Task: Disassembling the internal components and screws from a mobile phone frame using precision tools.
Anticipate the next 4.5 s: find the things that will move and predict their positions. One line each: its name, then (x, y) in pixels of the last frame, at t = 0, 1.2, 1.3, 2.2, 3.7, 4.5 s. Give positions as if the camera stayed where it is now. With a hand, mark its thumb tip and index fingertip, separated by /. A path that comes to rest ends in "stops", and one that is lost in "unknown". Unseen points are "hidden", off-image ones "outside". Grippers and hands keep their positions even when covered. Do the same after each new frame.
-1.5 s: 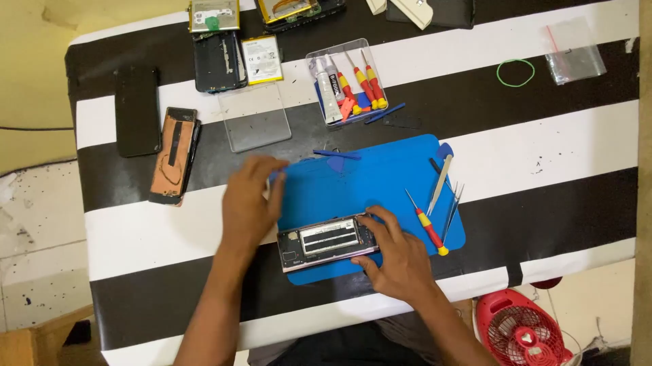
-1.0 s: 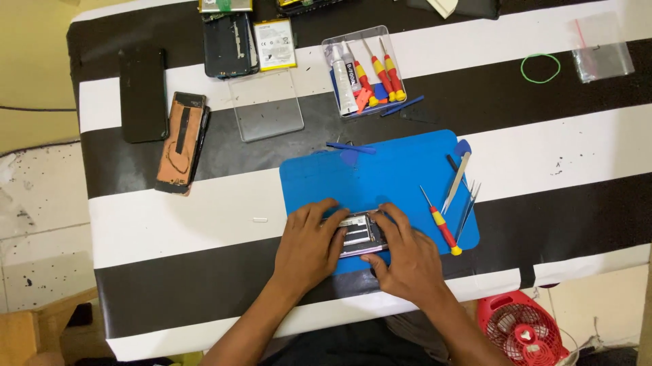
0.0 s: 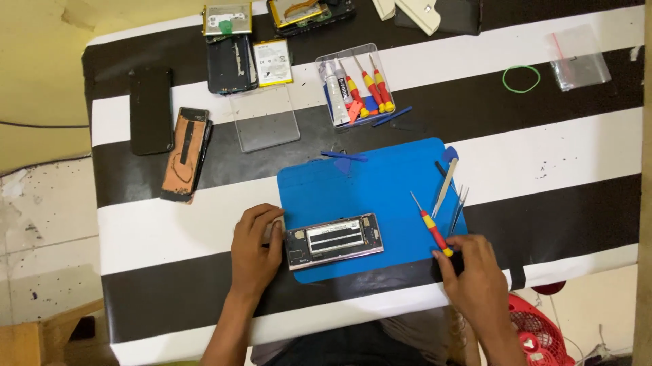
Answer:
red and yellow screwdriver: (432, 227) (409, 155) (411, 155) (408, 154) (408, 155) (390, 199)
left hand: (278, 223)/(282, 210) (356, 235)/(360, 216) stops
right hand: (435, 257)/(449, 242) (401, 158)/(433, 128) (406, 156)/(437, 128) (404, 154)/(433, 127) (400, 157)/(428, 132) (383, 209)/(392, 177)

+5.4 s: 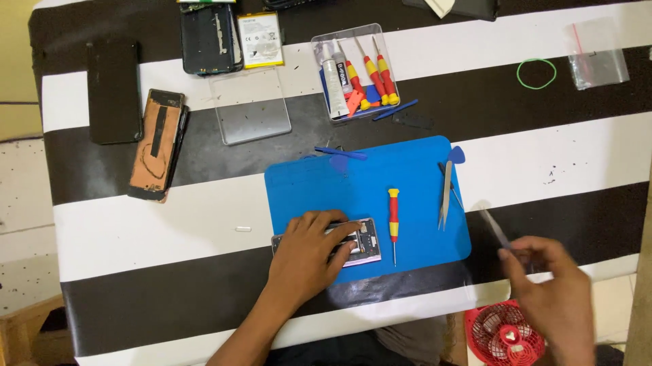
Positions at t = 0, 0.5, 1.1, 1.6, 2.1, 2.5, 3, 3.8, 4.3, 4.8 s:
curved-tip metal tweezers: (496, 230) (493, 218) (488, 202) (389, 139) (388, 137) (388, 139) (396, 153) (406, 152) (406, 154) (414, 189)
right hand: (504, 259)/(512, 248) (515, 229)/(512, 225) (489, 204)/(496, 197) (384, 160)/(377, 159) (379, 154)/(375, 154) (379, 154)/(375, 156) (381, 167)/(383, 162) (389, 160)/(392, 155) (389, 161)/(392, 157) (396, 190)/(404, 189)

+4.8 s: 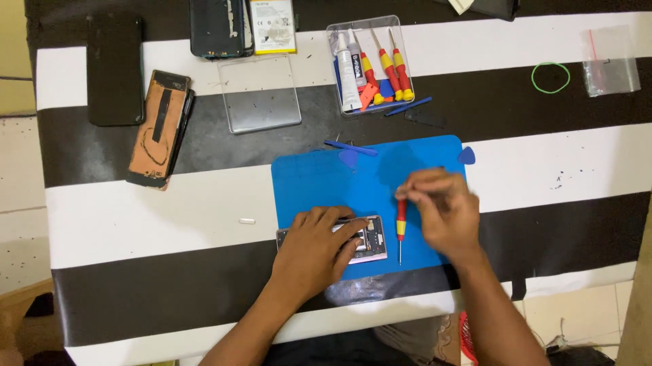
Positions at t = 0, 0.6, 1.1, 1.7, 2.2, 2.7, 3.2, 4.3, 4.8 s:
curved-tip metal tweezers: (428, 190) (409, 258) (406, 255) (407, 254) (409, 257) (415, 255) (416, 252) (417, 255) (422, 254)
left hand: (357, 240)/(364, 223) (357, 242)/(364, 224) (357, 241)/(364, 224) (356, 243)/(373, 223) stops
right hand: (407, 190)/(416, 189) (393, 238)/(392, 241) (390, 237)/(388, 240) (388, 238)/(386, 241) (390, 240)/(386, 242) (393, 235)/(393, 238) (391, 233)/(393, 235) (400, 237)/(395, 241) (402, 232)/(404, 234)

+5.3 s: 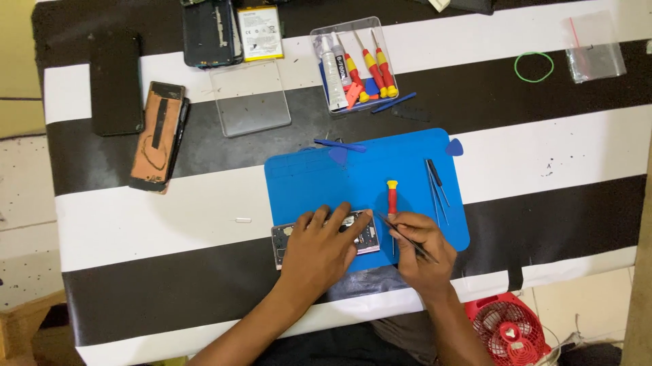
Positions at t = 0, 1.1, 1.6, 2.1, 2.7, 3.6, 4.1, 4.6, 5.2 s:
red and yellow screwdriver: (392, 208) (392, 208) (392, 208) (383, 211) (374, 210) (411, 191) (406, 192) (387, 213) (389, 213)
curved-tip metal tweezers: (406, 239) (496, 217) (469, 190) (459, 185) stops
right hand: (394, 224)/(396, 231) (472, 212)/(489, 204) (467, 196)/(477, 177) (397, 202)/(398, 163) (379, 211)/(357, 189) (406, 196)/(446, 175) (401, 196)/(436, 177) (381, 217)/(399, 211) (387, 219)/(410, 215)

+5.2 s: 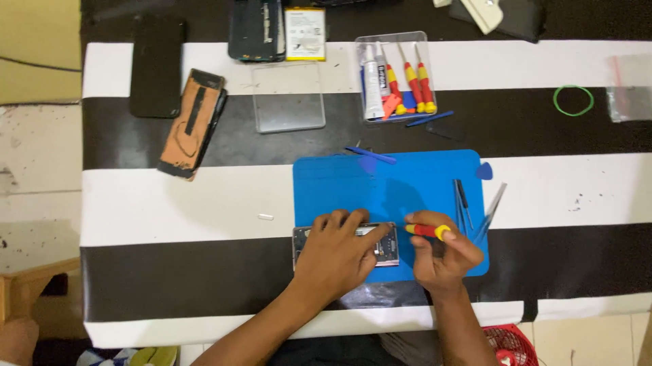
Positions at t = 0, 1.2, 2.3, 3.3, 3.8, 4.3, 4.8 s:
red and yellow screwdriver: (422, 231) (416, 227) (420, 228) (420, 224) (451, 219) (427, 158) (413, 162)
left hand: (368, 249)/(386, 228) (371, 247)/(383, 220) (373, 248)/(378, 221) (370, 246)/(378, 223) (360, 224)/(365, 203) (342, 164)/(348, 151) (340, 163)/(347, 153)
right hand: (416, 236)/(442, 235) (419, 235)/(438, 228) (413, 232)/(440, 227) (411, 223)/(439, 216) (428, 219)/(488, 206) (406, 170)/(464, 136) (395, 174)/(448, 141)

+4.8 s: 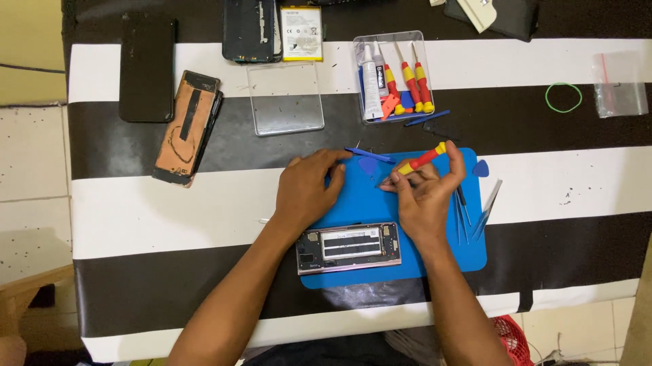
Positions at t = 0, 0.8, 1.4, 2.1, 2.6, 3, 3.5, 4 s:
red and yellow screwdriver: (416, 164) (426, 177) (423, 177) (437, 209) stops
straight metal tweezers: (461, 219) (461, 219) (461, 219) (461, 219) (472, 200) (422, 193) (396, 209) (393, 209)
right hand: (395, 174)/(449, 141) (401, 174)/(455, 144) (398, 175)/(451, 145) (454, 211)/(466, 202) (470, 204)/(485, 187) (407, 191)/(413, 185) (383, 197)/(392, 204) (384, 194)/(391, 205)

